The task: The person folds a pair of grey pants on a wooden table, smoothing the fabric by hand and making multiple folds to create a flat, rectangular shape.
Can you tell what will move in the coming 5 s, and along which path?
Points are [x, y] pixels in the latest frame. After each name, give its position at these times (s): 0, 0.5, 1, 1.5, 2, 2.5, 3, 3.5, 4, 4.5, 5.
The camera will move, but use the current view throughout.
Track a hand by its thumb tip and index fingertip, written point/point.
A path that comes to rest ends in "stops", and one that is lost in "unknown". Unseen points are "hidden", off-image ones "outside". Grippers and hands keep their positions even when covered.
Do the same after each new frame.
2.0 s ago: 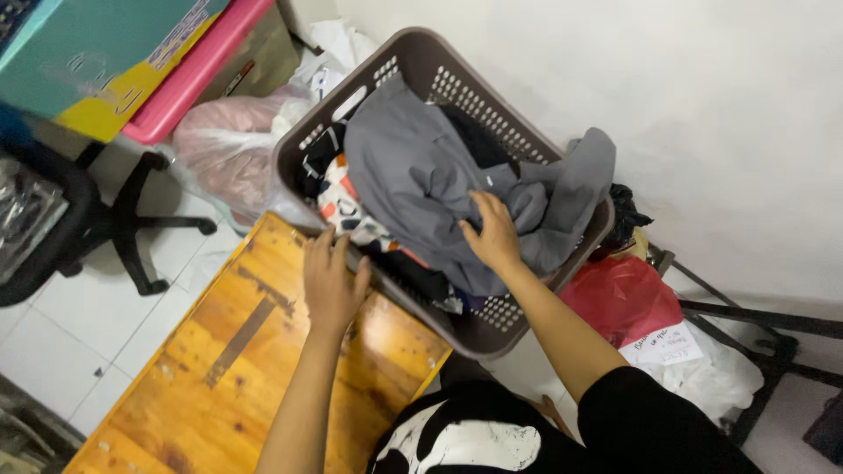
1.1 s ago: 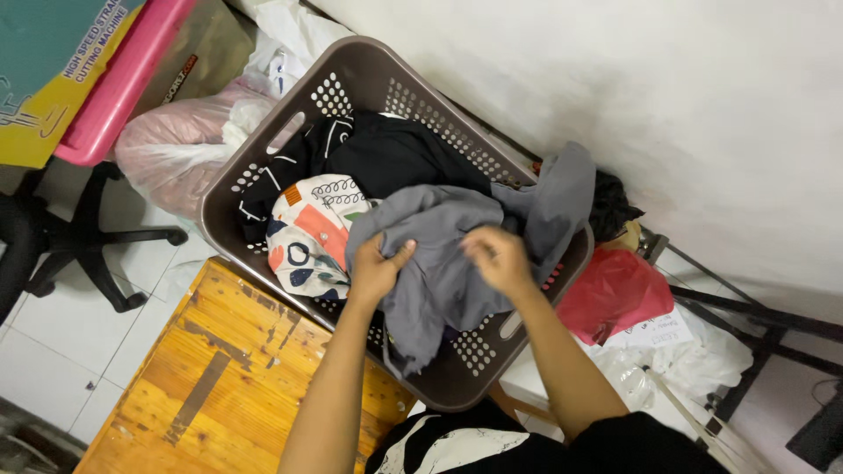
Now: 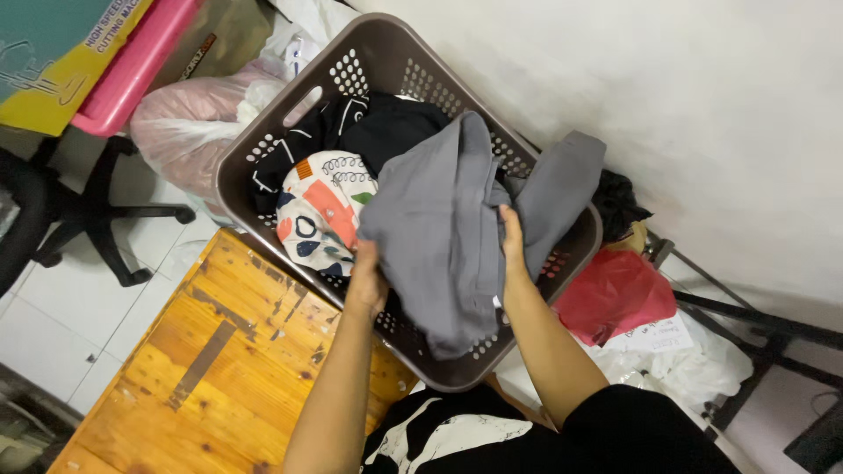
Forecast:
grey pants: [454, 237] [458, 247] [342, 313] [195, 448] outside outside outside outside outside outside outside
left hand: [367, 232]/[381, 229] [406, 297]/[361, 244] [259, 430]/[214, 387] outside outside outside outside outside outside outside outside
right hand: [533, 262]/[537, 230] [495, 288]/[492, 264] [414, 329]/[409, 313] [310, 400]/[311, 389] [187, 447]/[202, 439] outside/[192, 462] outside [252, 404]/[261, 385] [357, 292]/[387, 296] [384, 374]/[364, 363] [382, 428]/[344, 428]

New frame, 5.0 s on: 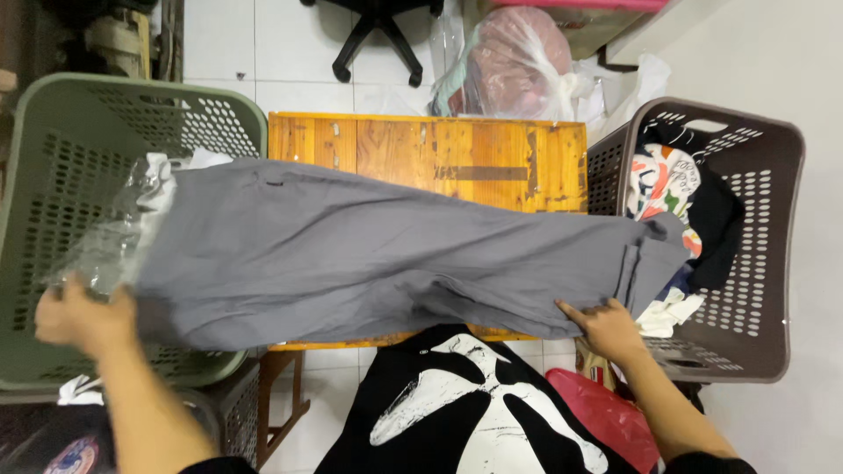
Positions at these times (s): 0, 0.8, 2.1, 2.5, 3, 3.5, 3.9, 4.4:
grey pants: [395, 254] [415, 249] [431, 274] [450, 279] [457, 268] [470, 267] stops
left hand: [122, 283]/[75, 275] [382, 343]/[383, 289] [345, 254]/[315, 231] [365, 242]/[366, 243] [376, 249]/[385, 247] [375, 249]/[381, 250] stops
right hand: [592, 328]/[558, 302] [626, 299]/[598, 258] [478, 239]/[472, 226] [411, 234]/[402, 223] [384, 251]/[386, 244] [419, 221]/[420, 222] [412, 225]/[411, 226] [409, 234]/[408, 232]

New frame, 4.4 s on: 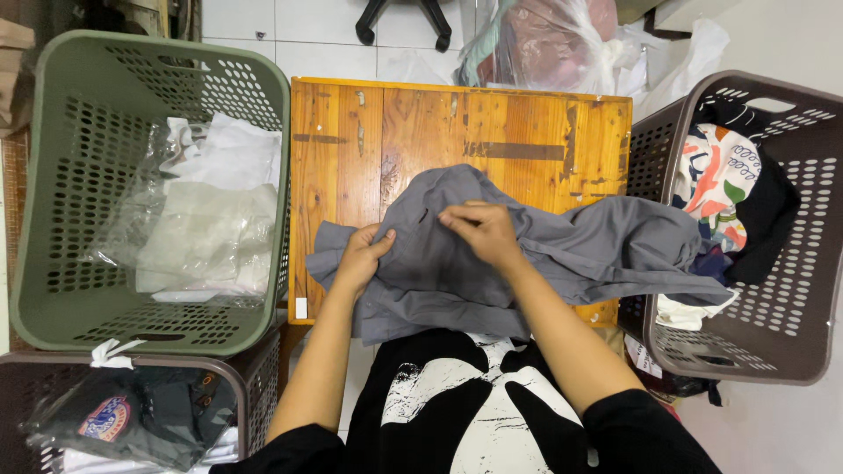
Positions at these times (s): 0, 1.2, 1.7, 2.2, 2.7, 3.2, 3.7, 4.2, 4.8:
grey pants: [501, 259] [474, 230] [448, 233] [435, 237] [395, 264] [413, 219] [441, 189] [437, 194] [427, 256]
left hand: [395, 229]/[402, 228] [375, 190]/[330, 147] [370, 316]/[380, 266] [177, 308]/[199, 271] [94, 284]/[103, 246] [208, 151]/[190, 143] [253, 150]/[224, 139] [269, 233]/[254, 254] [188, 294]/[189, 293]
right hand: [441, 218]/[440, 216] [630, 398]/[604, 359] [591, 290]/[605, 248] [596, 307]/[583, 292] [649, 249]/[637, 237] [591, 198]/[604, 192] [552, 184]/[562, 177] [534, 244]/[533, 230] [563, 288]/[567, 305]

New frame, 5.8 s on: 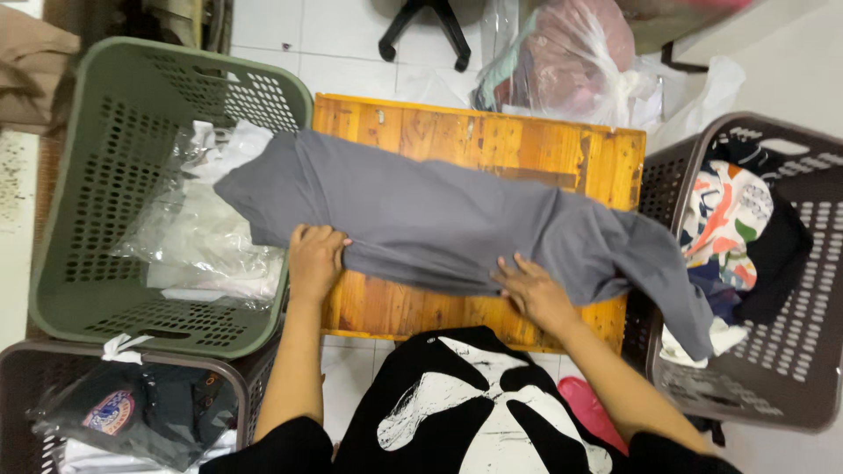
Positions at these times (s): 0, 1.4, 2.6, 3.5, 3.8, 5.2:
grey pants: [448, 226] [448, 189] [428, 206] [456, 231] [462, 229] [458, 238]
left hand: [351, 241]/[345, 243] [334, 210]/[349, 181] [461, 311]/[472, 286] [462, 356]/[477, 316] [529, 362]/[536, 326] [299, 340]/[308, 338]
right hand: [499, 292]/[492, 279] [582, 201]/[575, 183] [537, 273]/[539, 235] [648, 235]/[730, 195] [745, 138]/[770, 110] outside

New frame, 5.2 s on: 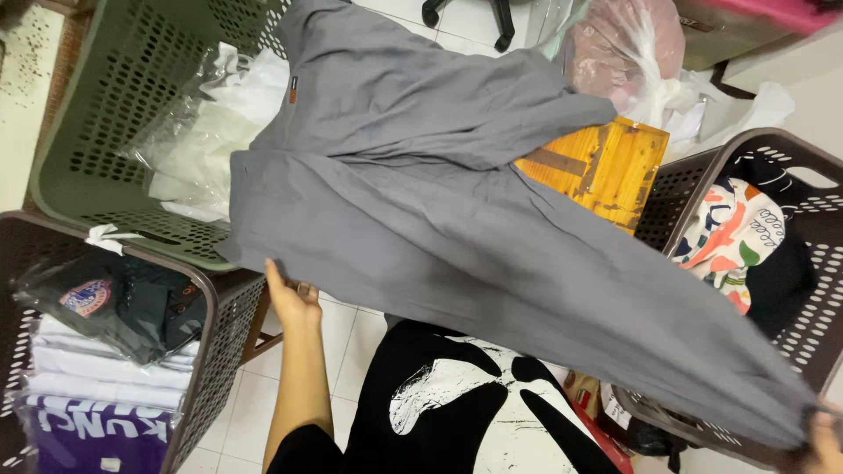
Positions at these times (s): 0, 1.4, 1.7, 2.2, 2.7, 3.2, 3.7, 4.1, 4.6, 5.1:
grey pants: [448, 198] [469, 206] [430, 201] [418, 209] [433, 195] [445, 190] [445, 195] [448, 212] [432, 205] [437, 205]
left hand: [270, 261]/[281, 264] [237, 241]/[230, 237] [176, 238]/[139, 246] [174, 275]/[168, 270] [237, 286]/[224, 275] [321, 250]/[334, 251] [302, 134]/[316, 132] [324, 233]/[309, 212] [265, 253]/[275, 251] [251, 232]/[240, 247]
right hand: [810, 402]/[813, 402] [586, 360]/[576, 308] [575, 378]/[563, 324] [603, 389]/[609, 338] [625, 356]/[663, 304] [380, 316]/[383, 275] [379, 383]/[380, 380] [581, 380]/[563, 353] [566, 333]/[561, 321] [448, 295]/[444, 278]

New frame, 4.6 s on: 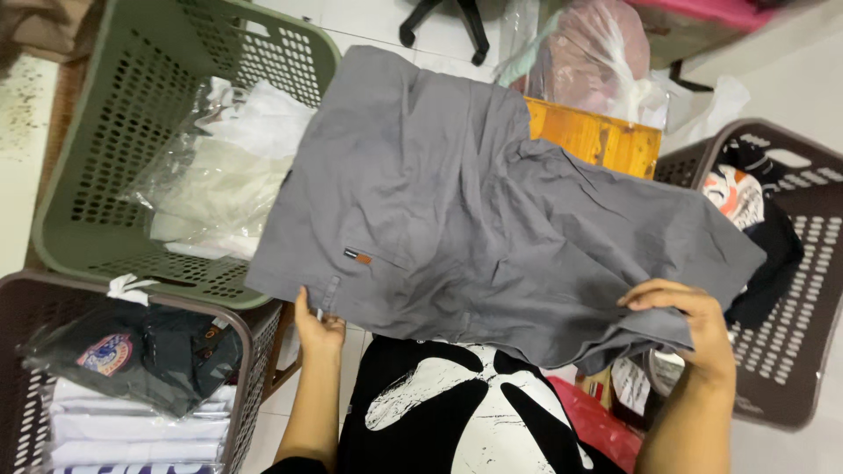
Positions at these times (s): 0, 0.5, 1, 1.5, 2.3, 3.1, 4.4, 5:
grey pants: [481, 217] [487, 216] [536, 219] [557, 229] [568, 237] [537, 227] [399, 210] [380, 227]
left hand: [309, 285]/[315, 281] [296, 266]/[282, 283] [409, 258]/[405, 233] [436, 260]/[447, 239] [395, 315]/[410, 301] [322, 340]/[340, 327] [214, 378]/[243, 360] [178, 433]/[201, 409]
right hand: [643, 321]/[632, 311] [523, 302]/[515, 286] [472, 274]/[468, 272] [448, 271]/[454, 252] [455, 295]/[430, 278] [439, 272]/[404, 260] [390, 192]/[361, 154] [395, 203]/[334, 162]

